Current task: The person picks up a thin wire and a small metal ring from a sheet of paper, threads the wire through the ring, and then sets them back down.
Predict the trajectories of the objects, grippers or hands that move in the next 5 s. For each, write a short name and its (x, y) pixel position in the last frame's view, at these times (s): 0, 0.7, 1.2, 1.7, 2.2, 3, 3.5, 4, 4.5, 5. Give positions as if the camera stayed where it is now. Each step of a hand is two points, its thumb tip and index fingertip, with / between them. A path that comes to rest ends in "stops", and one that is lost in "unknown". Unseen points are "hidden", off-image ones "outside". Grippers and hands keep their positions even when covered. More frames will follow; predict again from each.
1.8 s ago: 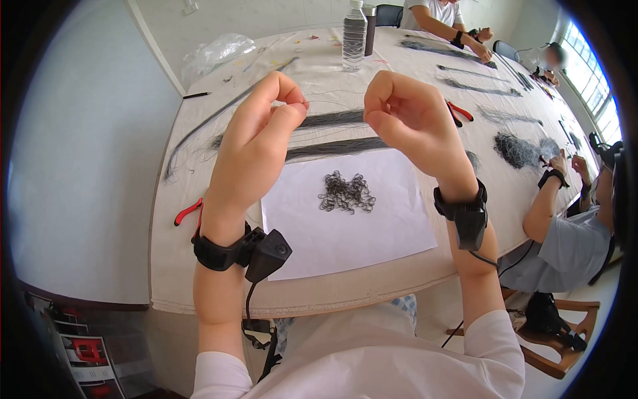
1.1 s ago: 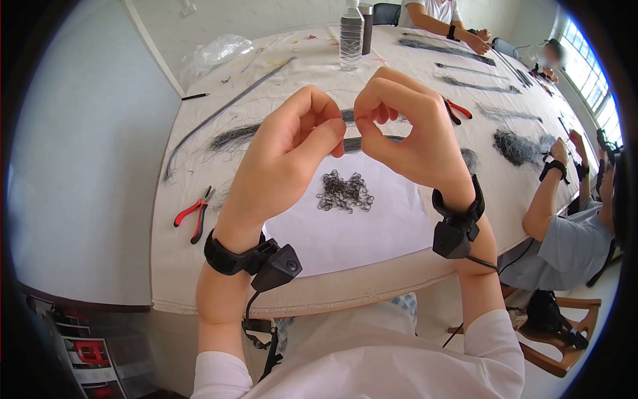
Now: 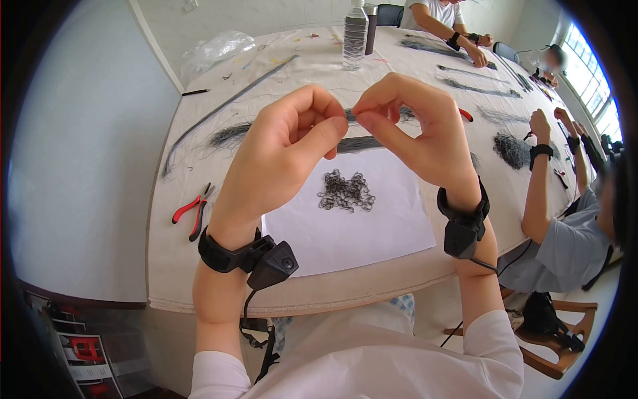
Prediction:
thin gray wire: (350, 114) (352, 119) (358, 121) (349, 115) (350, 113) (328, 131) (329, 82) (339, 88) (361, 109) (382, 133)
left hand: (344, 121)/(342, 127) (348, 127)/(346, 126) (340, 124)/(338, 131) (339, 117)/(342, 126) (342, 115)/(342, 122) (289, 94)/(288, 111) (183, 76)/(194, 83) (181, 84)/(188, 93) (288, 106)/(285, 114) (352, 150)/(347, 149)
right hand: (374, 118)/(366, 112) (373, 117)/(367, 114) (381, 119)/(380, 116) (365, 119)/(360, 110) (364, 117)/(365, 110) (353, 155)/(359, 171) (501, 66)/(494, 90) (564, 90)/(554, 106) (462, 89)/(449, 59) (398, 124)/(396, 116)

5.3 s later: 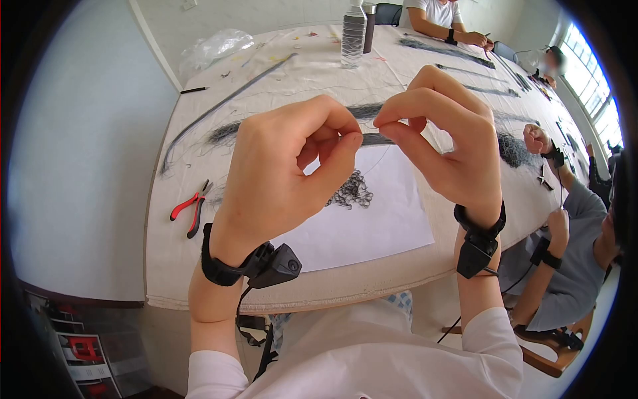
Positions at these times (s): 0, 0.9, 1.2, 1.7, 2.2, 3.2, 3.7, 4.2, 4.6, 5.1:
small metal ring: (362, 134) (362, 131) (362, 130) (366, 130) (370, 131) (372, 127) (376, 125) (374, 129) (367, 134) (373, 131)
left hand: (348, 143)/(343, 140) (348, 142)/(344, 140) (347, 140)/(343, 136) (349, 139)/(346, 136) (350, 138)/(350, 135) (345, 135)/(357, 132) (347, 132)/(362, 120) (350, 136)/(357, 128) (345, 138)/(352, 131) (353, 137)/(358, 132)
right hand: (393, 129)/(388, 122) (381, 133)/(377, 122) (380, 134)/(378, 123) (385, 136)/(381, 122) (390, 133)/(389, 121) (389, 129)/(389, 119) (393, 127)/(393, 118) (393, 131)/(391, 121) (401, 135)/(392, 115) (392, 138)/(390, 124)

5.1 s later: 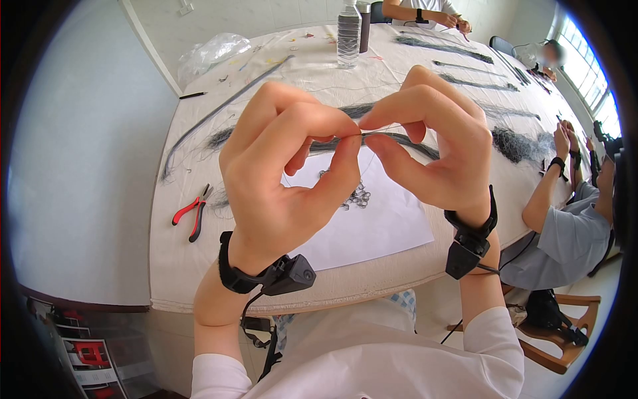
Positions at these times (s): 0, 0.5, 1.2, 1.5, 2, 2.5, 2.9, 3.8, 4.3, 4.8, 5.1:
thin gray wire: (377, 134) (373, 146) (387, 157) (348, 131) (331, 123) (339, 135) (366, 141) (364, 145) (366, 145) (379, 147) (382, 145)
small metal ring: (361, 134) (359, 136) (368, 150) (337, 116) (325, 107) (338, 113) (359, 143) stops
left hand: (342, 140)/(345, 135) (340, 146)/(345, 137) (342, 152)/(349, 145) (321, 126)/(330, 114) (313, 110)/(321, 110) (324, 118)/(321, 116) (328, 145)/(334, 145) (325, 147)/(330, 147) stops
right hand: (382, 139)/(378, 126) (381, 137)/(378, 131) (390, 135)/(388, 122) (372, 135)/(368, 130) (376, 173)/(365, 141) (379, 171)/(373, 146) (390, 140)/(393, 131) (357, 159)/(362, 153) (356, 156)/(358, 145) (388, 139)/(389, 123) (401, 143)/(401, 121)

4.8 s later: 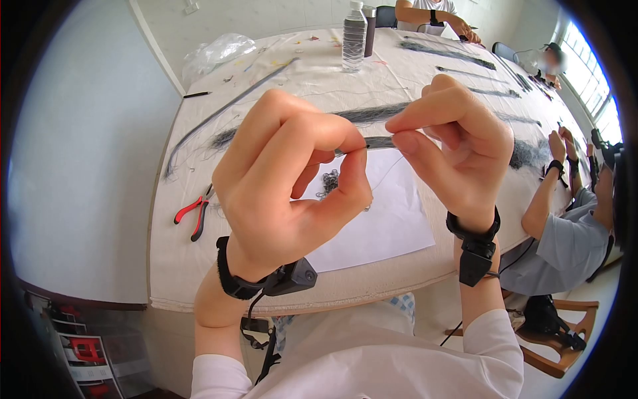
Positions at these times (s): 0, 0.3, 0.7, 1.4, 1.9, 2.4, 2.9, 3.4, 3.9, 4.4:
thin gray wire: (387, 150) (390, 147) (404, 151) (386, 153) (383, 152) (379, 150) (373, 147) (373, 149) (376, 149) (380, 152)
left hand: (340, 148)/(341, 153) (338, 146)/(342, 151) (337, 146)/(341, 151) (358, 156)/(354, 155) (363, 154)/(356, 153) (362, 151)/(358, 149) (357, 150)/(356, 146) (352, 151)/(359, 147) (357, 152)/(357, 150) (349, 155)/(352, 153)
right hand: (395, 142)/(397, 127) (408, 146)/(409, 125) (458, 99)/(466, 82) (394, 164)/(400, 136) (392, 162)/(395, 134) (396, 156)/(395, 133) (398, 159)/(397, 139) (394, 164)/(391, 145) (396, 154)/(396, 131) (394, 161)/(392, 135)

